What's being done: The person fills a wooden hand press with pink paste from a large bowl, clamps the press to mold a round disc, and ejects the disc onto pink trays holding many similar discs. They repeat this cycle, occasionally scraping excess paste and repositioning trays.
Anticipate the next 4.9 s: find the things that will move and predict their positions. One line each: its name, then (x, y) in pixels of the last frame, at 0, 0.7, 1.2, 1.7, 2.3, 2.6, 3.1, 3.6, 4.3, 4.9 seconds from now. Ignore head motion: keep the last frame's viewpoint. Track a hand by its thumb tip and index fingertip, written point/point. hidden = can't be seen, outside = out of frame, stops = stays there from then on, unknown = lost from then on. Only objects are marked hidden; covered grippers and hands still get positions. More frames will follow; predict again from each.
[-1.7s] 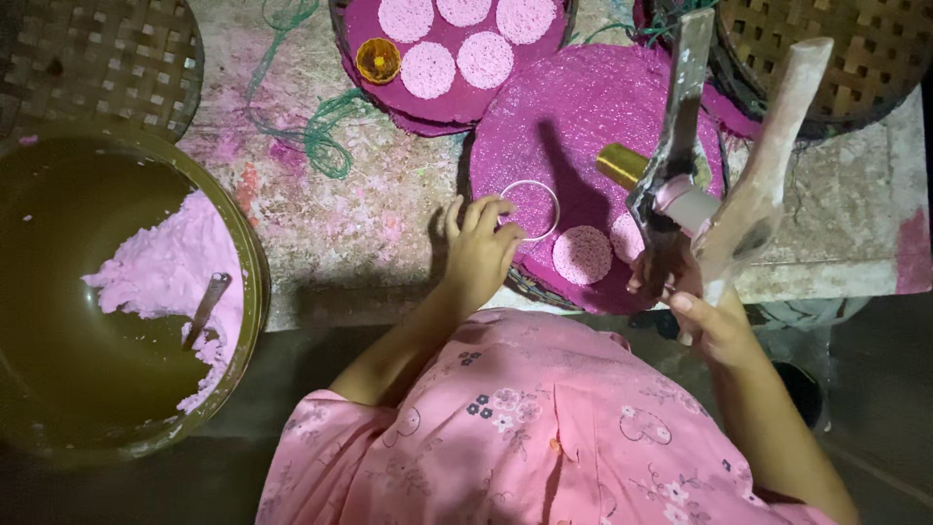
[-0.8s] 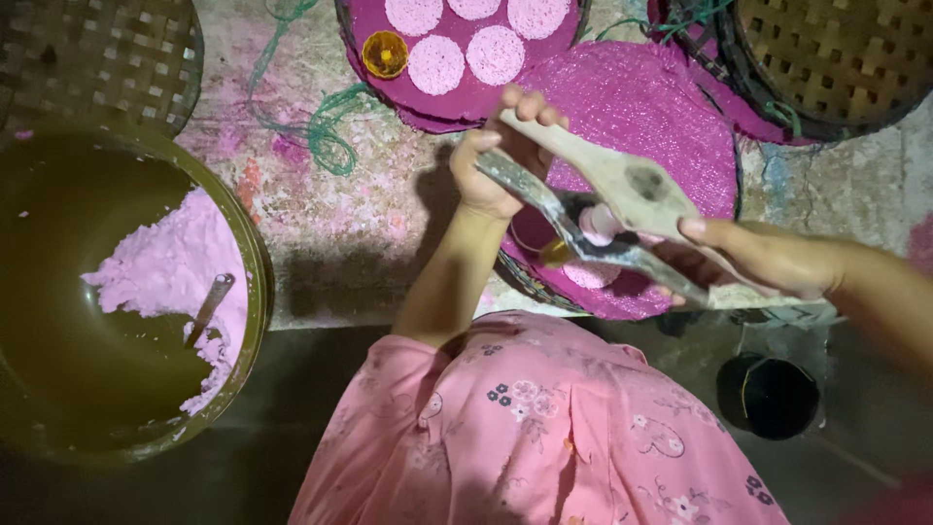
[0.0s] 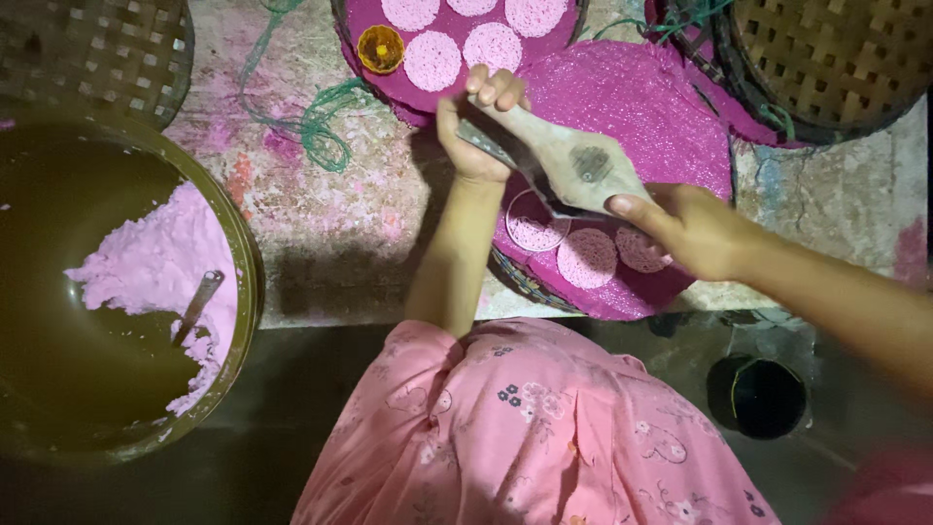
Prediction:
wooden hand press with brass barrel: (574, 172) (583, 172) (588, 181) (762, 222) (788, 238) (770, 235) (619, 194) (561, 151) (563, 146) (588, 109)
thin pale pink ring mold: (538, 220) (538, 220) (538, 220) (562, 230) (562, 193) (552, 169) (569, 184) stops
left hand: (451, 91)/(473, 94) (469, 95)/(486, 95) (458, 87)/(508, 74) (561, 262)/(541, 178) (564, 234)/(538, 153) (548, 175)/(536, 122) (475, 61)/(556, 63) (415, 74)/(454, 101) (428, 65)/(462, 88) (459, 16)/(494, 35)
right hand: (615, 201)/(635, 226) (629, 200)/(644, 238) (646, 227)/(624, 228) (798, 307)/(727, 260) (815, 322)/(751, 266) (800, 320)/(725, 271) (676, 200)/(652, 251) (606, 163)/(626, 207) (605, 158)/(619, 186) (634, 128)/(642, 150)

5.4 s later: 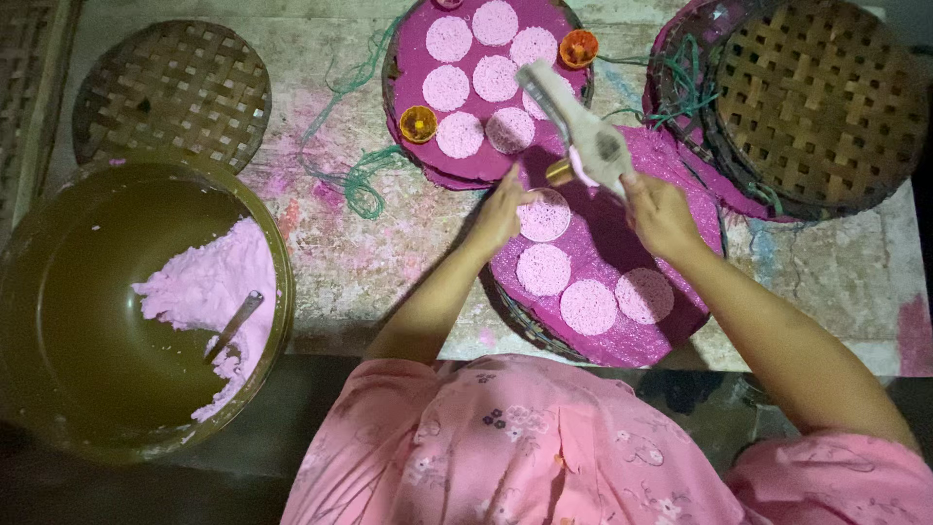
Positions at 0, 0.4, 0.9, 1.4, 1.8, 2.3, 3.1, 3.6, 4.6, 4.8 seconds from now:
wooden hand press with brass barrel: (592, 147) (548, 166) (282, 388) (60, 343) (36, 338) outside (45, 332) outside outside (54, 299)
metal spatula knife: (233, 327) (233, 327) (233, 327) (233, 327) (233, 327) (257, 280) (195, 256) (91, 268) (115, 226) (100, 239)
left hand: (520, 181)/(521, 165) (512, 210)/(514, 151) (300, 353)/(317, 335) (45, 396)/(90, 366) (102, 354)/(105, 342) (28, 345)/outside (86, 344)/outside (24, 332)/outside (3, 306)/outside (90, 304)/(58, 280)
right hand: (630, 175)/(629, 214) (595, 225)/(606, 196) (304, 357)/(295, 304) (131, 185)/(97, 194) (174, 282)/(146, 258) (214, 272)/(191, 277) (135, 270)/(121, 278) (68, 264)/(44, 247) (48, 241)/(73, 240) (48, 298)/(38, 291)

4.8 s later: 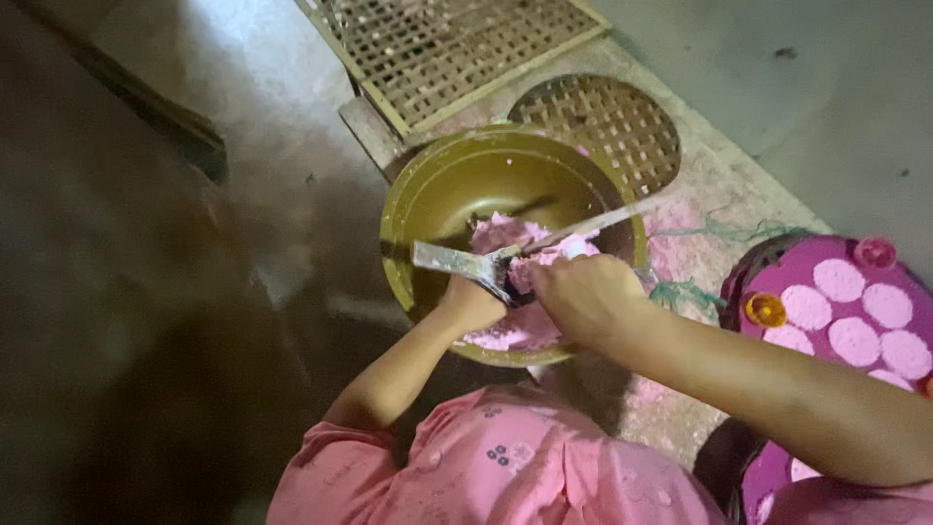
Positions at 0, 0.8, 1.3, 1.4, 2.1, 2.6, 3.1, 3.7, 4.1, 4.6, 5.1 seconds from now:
wooden hand press with brass barrel: (510, 260) (502, 256) (478, 214) (475, 205) (470, 199) (479, 205) (522, 207) (574, 269) (697, 441) outside outside
metal spatula knife: (572, 263) (534, 268) (523, 247) (508, 258) (586, 188) (558, 200) (543, 217) (508, 276) (484, 317) stops
left hand: (524, 281)/(520, 252) (501, 277)/(497, 220) (487, 231)/(469, 192) (483, 230)/(458, 179) (466, 248)/(471, 231) (486, 259)/(489, 239) (529, 265)/(528, 232) (548, 328)/(560, 324) (659, 450)/(689, 413) outside (904, 465)/outside
right hand: (556, 288)/(543, 271) (590, 303)/(582, 279) (551, 273)/(538, 230) (537, 292)/(523, 247) (630, 237)/(620, 195) (593, 231)/(585, 204) (546, 249)/(538, 251) (631, 247)/(665, 182) outside outside outside

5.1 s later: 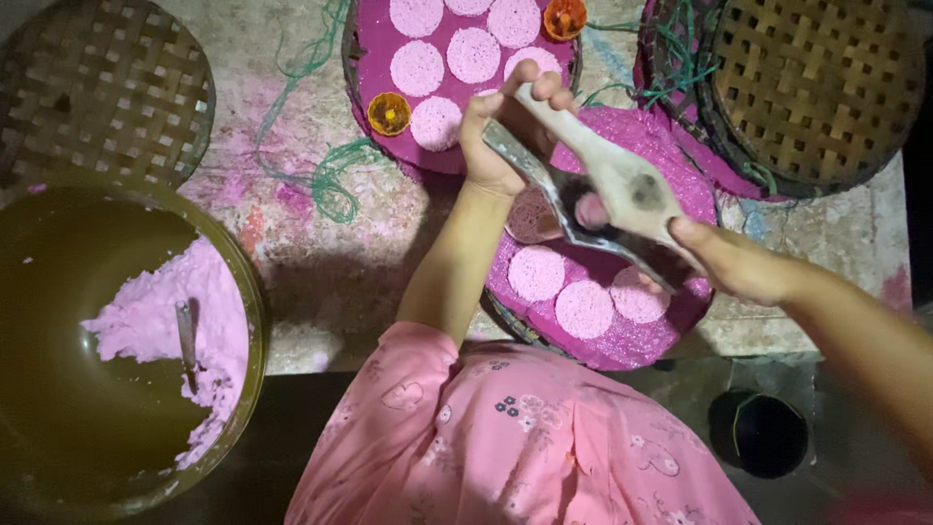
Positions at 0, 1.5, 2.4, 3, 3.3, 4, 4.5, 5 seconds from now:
wooden hand press with brass barrel: (609, 197) (720, 211) (811, 294) (795, 281) (749, 272) (553, 237) (551, 231) (520, 234)
thin pale pink ring mold: hidden (529, 204) (581, 156) (581, 156) (514, 259) (508, 269) stops
round tray lined with magenta cloth: (598, 241) (598, 241) (601, 238) (598, 268) stops
left hand: (491, 100)/(528, 80) (549, 231)/(526, 158) (487, 168)/(493, 132) (488, 277)/(484, 237) (499, 299)/(512, 285) (417, 166)/(440, 164) (436, 164)/(455, 165) (409, 157)/(426, 165)
right hand: (679, 223)/(645, 265) (749, 293)/(670, 245) (807, 380)/(734, 315) (798, 373)/(718, 301) (777, 361)/(697, 304) (611, 260)/(615, 304) (592, 259)/(621, 288) (567, 258)/(579, 288)

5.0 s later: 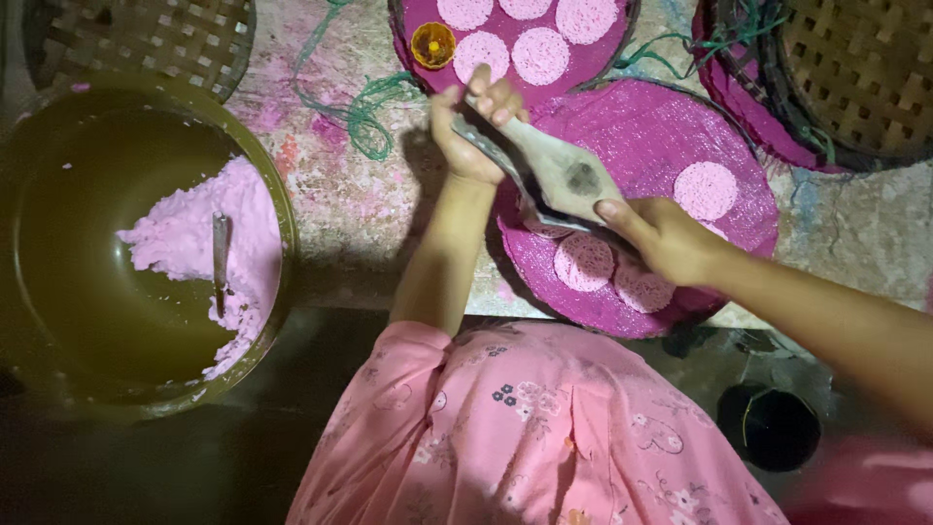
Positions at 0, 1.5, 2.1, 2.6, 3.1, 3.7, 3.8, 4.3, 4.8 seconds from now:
wooden hand press with brass barrel: (563, 178) (727, 198) (772, 221) (782, 227) (779, 232) (746, 222) (735, 224) (610, 180) (584, 176)
thin pale pink ring mold: (548, 210) (548, 210) (555, 203) (555, 202) (584, 136) (559, 191) (560, 195) stops
left hand: (456, 89)/(473, 98) (517, 217)/(516, 208) (538, 200)/(545, 189) (551, 238)/(550, 153) (543, 137)/(528, 79) (530, 234)/(553, 215) (533, 239)/(558, 214) (474, 79)/(524, 98) (460, 96)/(494, 119)
right hand: (609, 204)/(615, 240) (752, 277)/(692, 243) (793, 298)/(731, 249) (802, 298)/(739, 257) (798, 304)/(734, 261) (769, 292)/(707, 258) (762, 288)/(700, 258) (662, 191)/(669, 250) (626, 188)/(641, 208)

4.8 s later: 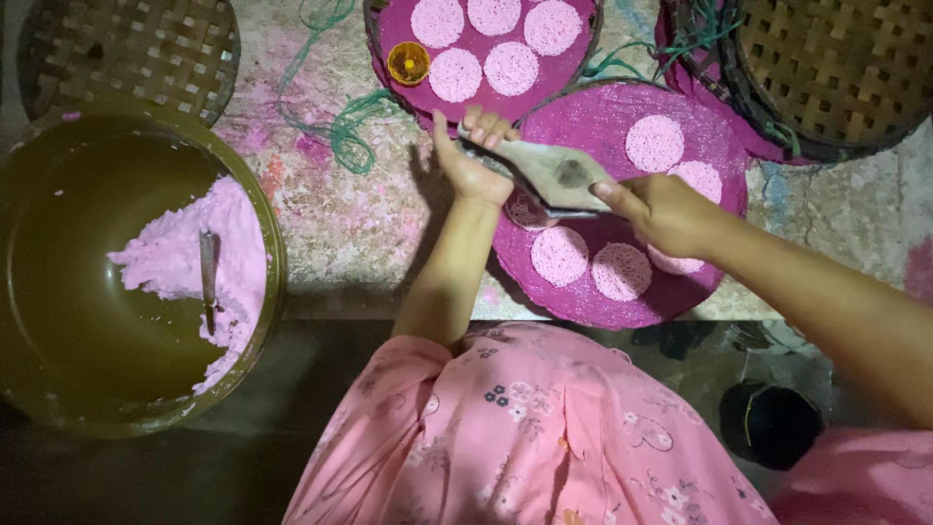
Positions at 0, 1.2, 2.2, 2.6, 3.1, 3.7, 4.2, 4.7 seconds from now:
wooden hand press with brass barrel: (557, 178) (370, 237) (1, 345) (10, 342) (39, 340) outside (24, 290) outside
metal spatula knife: (208, 280) (208, 280) (208, 280) (208, 280) (256, 244) (219, 272) (159, 272) (90, 273)
left hand: (434, 108)/(467, 128) (453, 255)/(447, 206) (3, 427)/(32, 394) (79, 348)/(74, 339) (90, 335)/(65, 337) outside (63, 301)/outside outside
right hand: (597, 187)/(615, 206) (494, 270)/(518, 186) (46, 165)/outside (157, 276)/(133, 242) (227, 246)/(235, 239) (175, 261)/(133, 289) outside (77, 301)/outside

